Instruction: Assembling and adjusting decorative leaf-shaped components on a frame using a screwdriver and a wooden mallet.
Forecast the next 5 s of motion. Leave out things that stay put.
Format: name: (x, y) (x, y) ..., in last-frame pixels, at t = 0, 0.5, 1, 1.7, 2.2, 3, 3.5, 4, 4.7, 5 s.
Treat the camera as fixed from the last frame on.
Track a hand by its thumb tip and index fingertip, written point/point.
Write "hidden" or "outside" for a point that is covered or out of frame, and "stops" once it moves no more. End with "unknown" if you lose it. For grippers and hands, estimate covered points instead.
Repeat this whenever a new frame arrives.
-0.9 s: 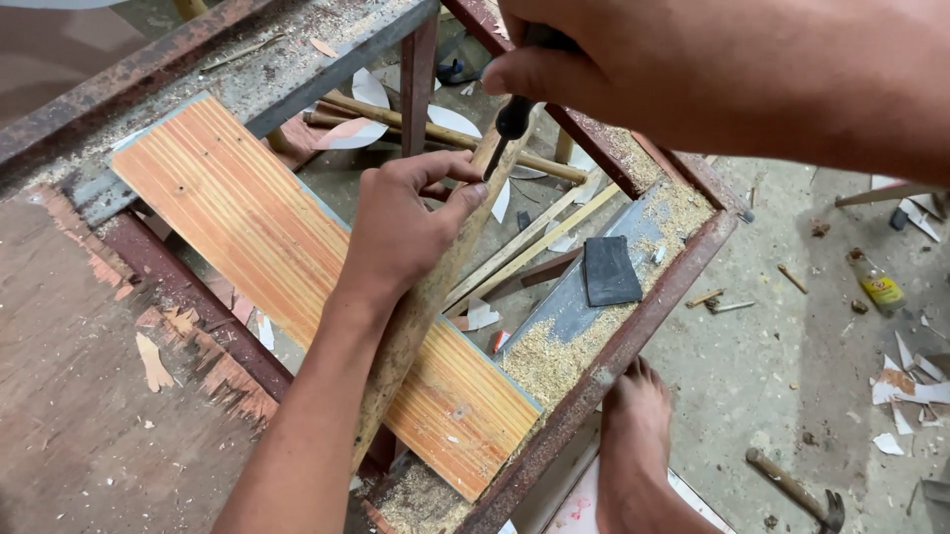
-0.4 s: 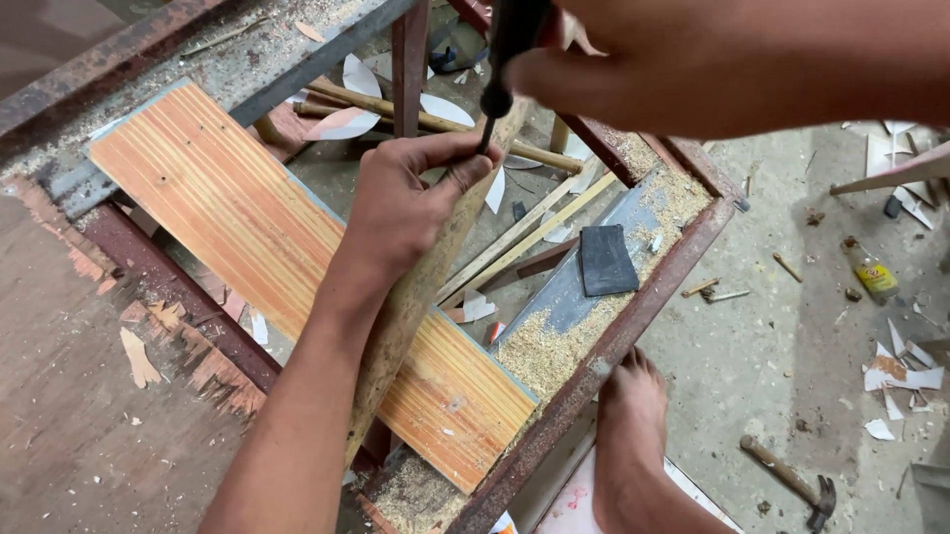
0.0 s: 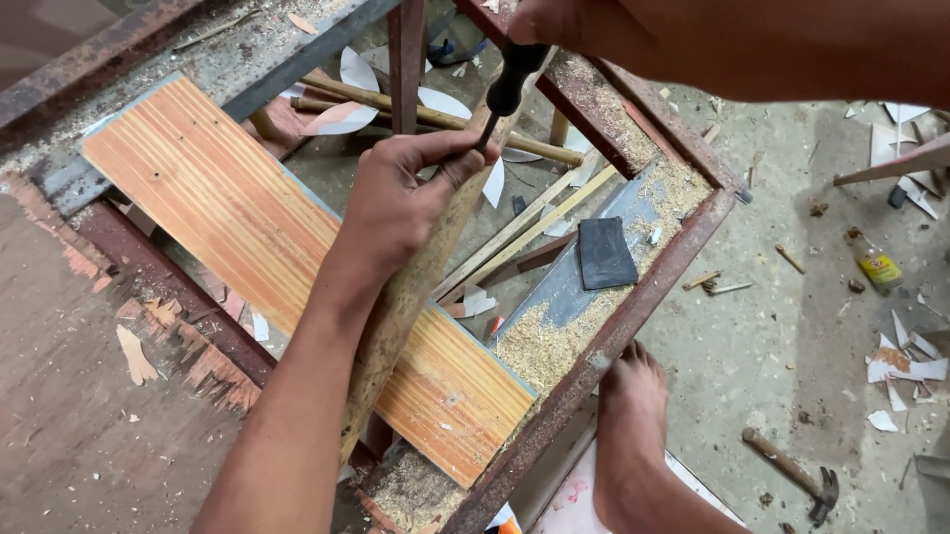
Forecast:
black-handled screwdriver: (509, 83) (499, 90) (519, 101) (522, 88) (502, 97) (521, 101) (556, 88) (515, 114) (520, 108) (490, 82)
left hand: (488, 166)/(499, 145) (477, 167)/(501, 153) (474, 166)/(492, 148) (483, 169)/(504, 161) (483, 162)/(501, 163) (483, 162)/(496, 167) (474, 177)/(496, 142) (475, 173)/(493, 154) (500, 164)/(501, 141) (485, 168)/(501, 145)
right hand: (620, 390)/(641, 342) (622, 382)/(628, 340) (622, 378)/(607, 345) (622, 385)/(608, 348) (621, 384)/(622, 337) (494, 41)/(592, 15) (517, 73)/(571, 4) (484, 55)/(587, 30) (499, 137)/(539, 89) (622, 381)/(630, 332)

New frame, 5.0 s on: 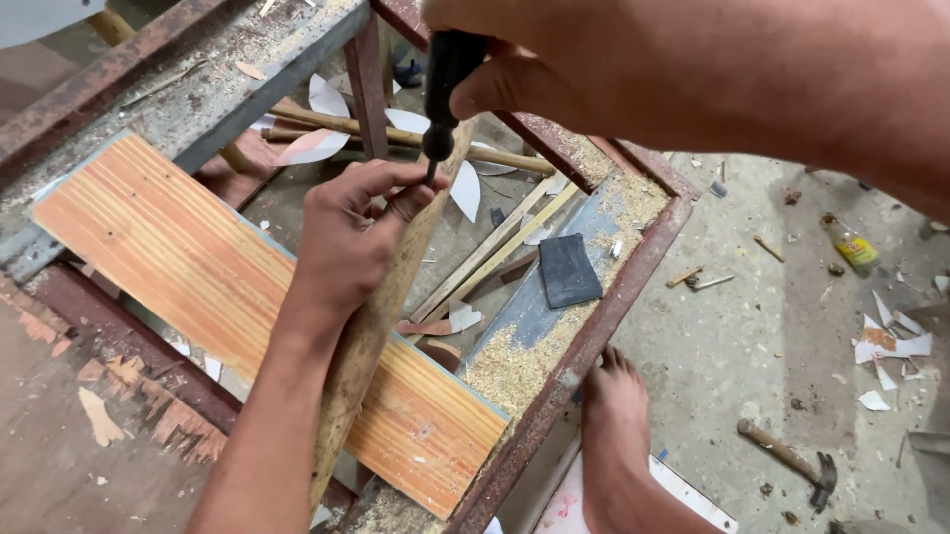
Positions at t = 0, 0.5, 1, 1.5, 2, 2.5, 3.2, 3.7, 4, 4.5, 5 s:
black-handled screwdriver: (444, 104) (465, 123) (469, 111) (449, 127) (446, 120) (454, 105) (438, 107) (433, 114) (429, 115) (434, 112) (444, 130)
left hand: (431, 199)/(444, 175) (425, 197)/(443, 177) (439, 200)/(439, 173) (425, 197)/(439, 176) (428, 187)/(427, 168) (421, 191)/(434, 166) (416, 200)/(429, 165) (414, 202)/(431, 166) (413, 202)/(430, 170) (410, 196)/(430, 170) (446, 189)/(447, 173)
right hand: (600, 388)/(605, 338) (606, 399)/(613, 344) (610, 402)/(607, 342) (599, 406)/(598, 349) (596, 407)/(602, 347) (597, 404)/(601, 345) (603, 415)/(609, 348) (606, 411)/(606, 345) (605, 400)/(608, 344) (601, 401)/(603, 343) (599, 390)/(607, 342)

